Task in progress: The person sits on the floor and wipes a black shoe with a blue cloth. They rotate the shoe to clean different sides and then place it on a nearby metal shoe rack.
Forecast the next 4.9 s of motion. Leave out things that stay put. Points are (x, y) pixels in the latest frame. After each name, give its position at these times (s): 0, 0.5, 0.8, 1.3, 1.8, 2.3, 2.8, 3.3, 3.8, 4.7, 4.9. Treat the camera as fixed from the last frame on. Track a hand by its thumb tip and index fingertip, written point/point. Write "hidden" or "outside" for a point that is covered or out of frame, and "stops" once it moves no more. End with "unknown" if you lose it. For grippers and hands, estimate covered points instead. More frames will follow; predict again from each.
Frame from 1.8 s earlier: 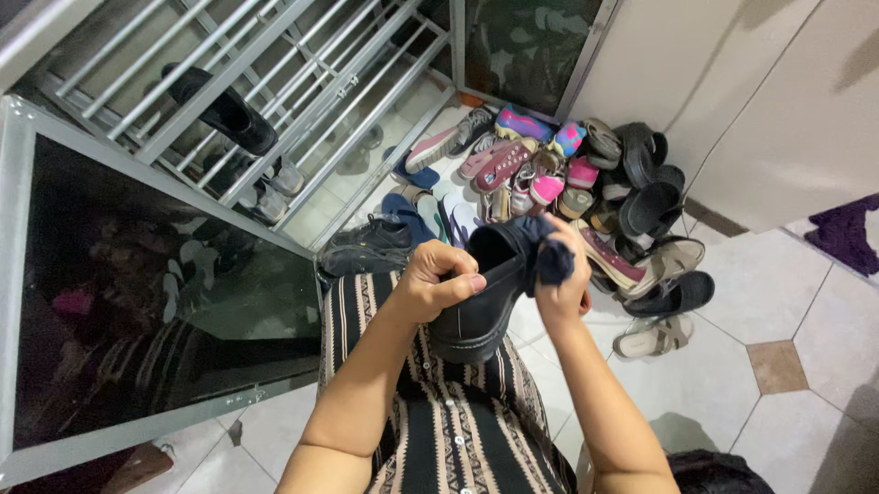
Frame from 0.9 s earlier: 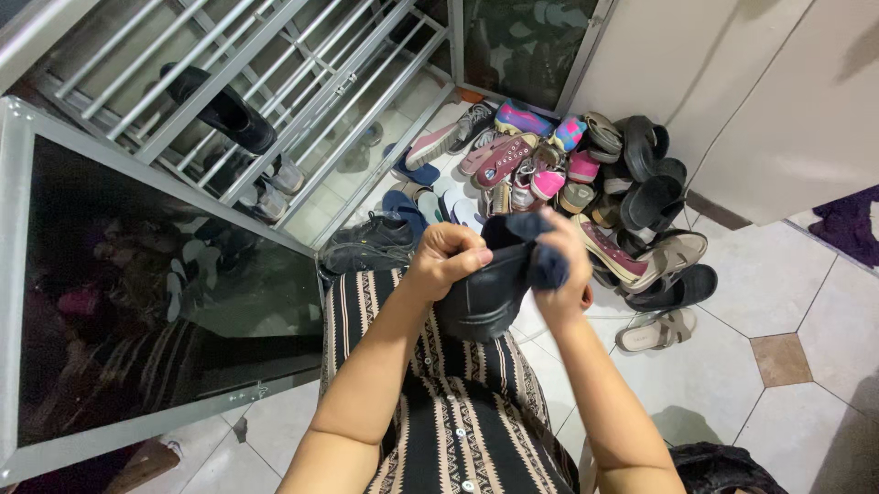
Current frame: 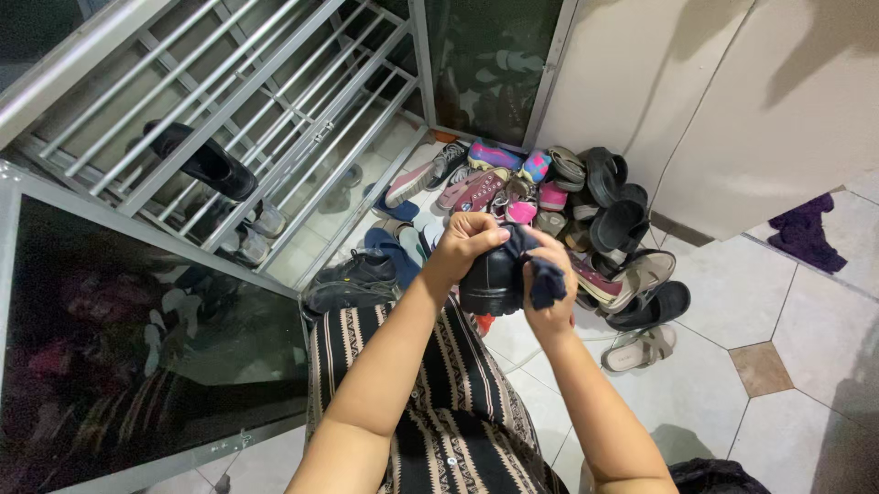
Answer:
black leather loafer: (494, 276) (488, 288) (503, 287) (533, 256) (517, 248) (509, 274) (509, 277) (508, 287) (506, 291) (506, 286) (499, 295)
dark blue cloth: (540, 272) (534, 274) (574, 282) (521, 376) (600, 274) (530, 257) (529, 258) (537, 251) (527, 256) (545, 223) (487, 281)
left hand: (504, 234)/(493, 247) (502, 245)/(493, 256) (504, 229)/(498, 236) (471, 274)/(511, 256) (510, 282)/(498, 230) (516, 303)/(500, 237) (512, 308)/(497, 241) (507, 309)/(503, 246) (503, 313)/(502, 258) (493, 317)/(490, 259) (496, 314)/(495, 260)
right hand: (527, 260)/(531, 253) (512, 265)/(519, 252) (529, 261)/(539, 257) (492, 345)/(507, 324) (579, 261)/(592, 237) (518, 249)/(528, 230) (524, 242)/(535, 231) (531, 235)/(541, 226) (520, 243)/(531, 229) (526, 212)/(546, 200) (493, 264)/(499, 250)

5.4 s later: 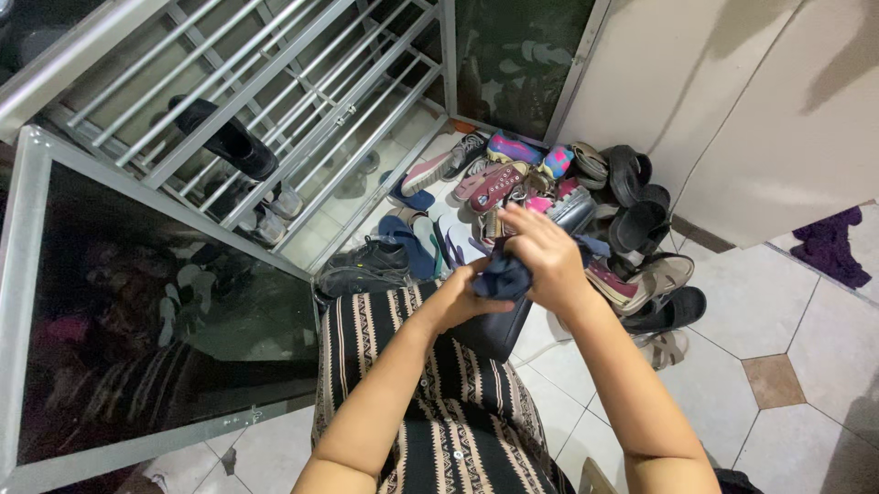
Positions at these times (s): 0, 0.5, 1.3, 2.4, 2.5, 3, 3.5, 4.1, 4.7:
dark blue cloth: (504, 276) (506, 273) (554, 238) (509, 279) (530, 259) (545, 246) (547, 241) (571, 224) (541, 250)
left hand: (513, 311)/(515, 266) (512, 310)/(516, 259) (507, 311)/(512, 252) (511, 311)/(514, 260) (506, 313)/(513, 259) (503, 313)/(512, 259) stops
right hand: (516, 262)/(519, 246) (517, 261)/(523, 244) (537, 229)/(556, 214) (518, 264)/(525, 247) (525, 250)/(539, 230) (532, 233)/(552, 213) (533, 233)/(551, 212) (549, 216)/(568, 196) (532, 241)/(546, 221)

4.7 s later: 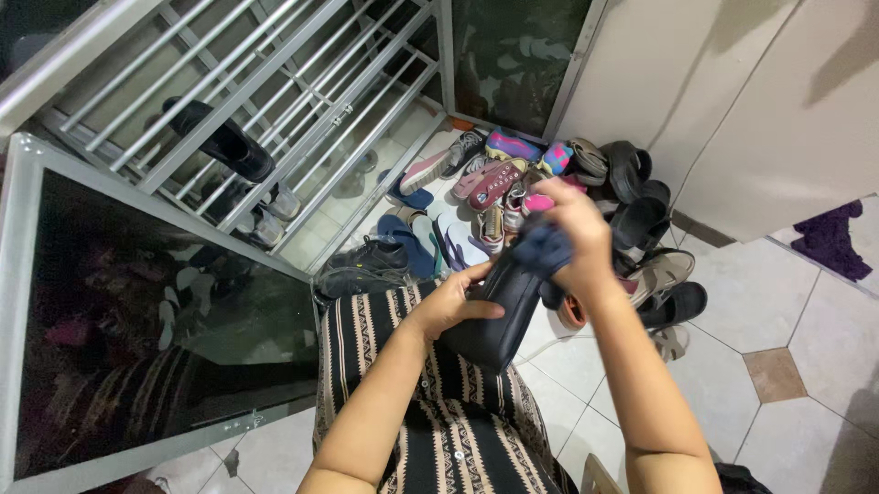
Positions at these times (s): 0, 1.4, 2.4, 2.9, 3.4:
dark blue cloth: (541, 248) (580, 210) (565, 220) (569, 224) (598, 208)
right hand: (531, 240)/(545, 219) (560, 202)/(578, 184) (539, 219)/(563, 199) (538, 226)/(556, 192) (576, 192)/(586, 185)

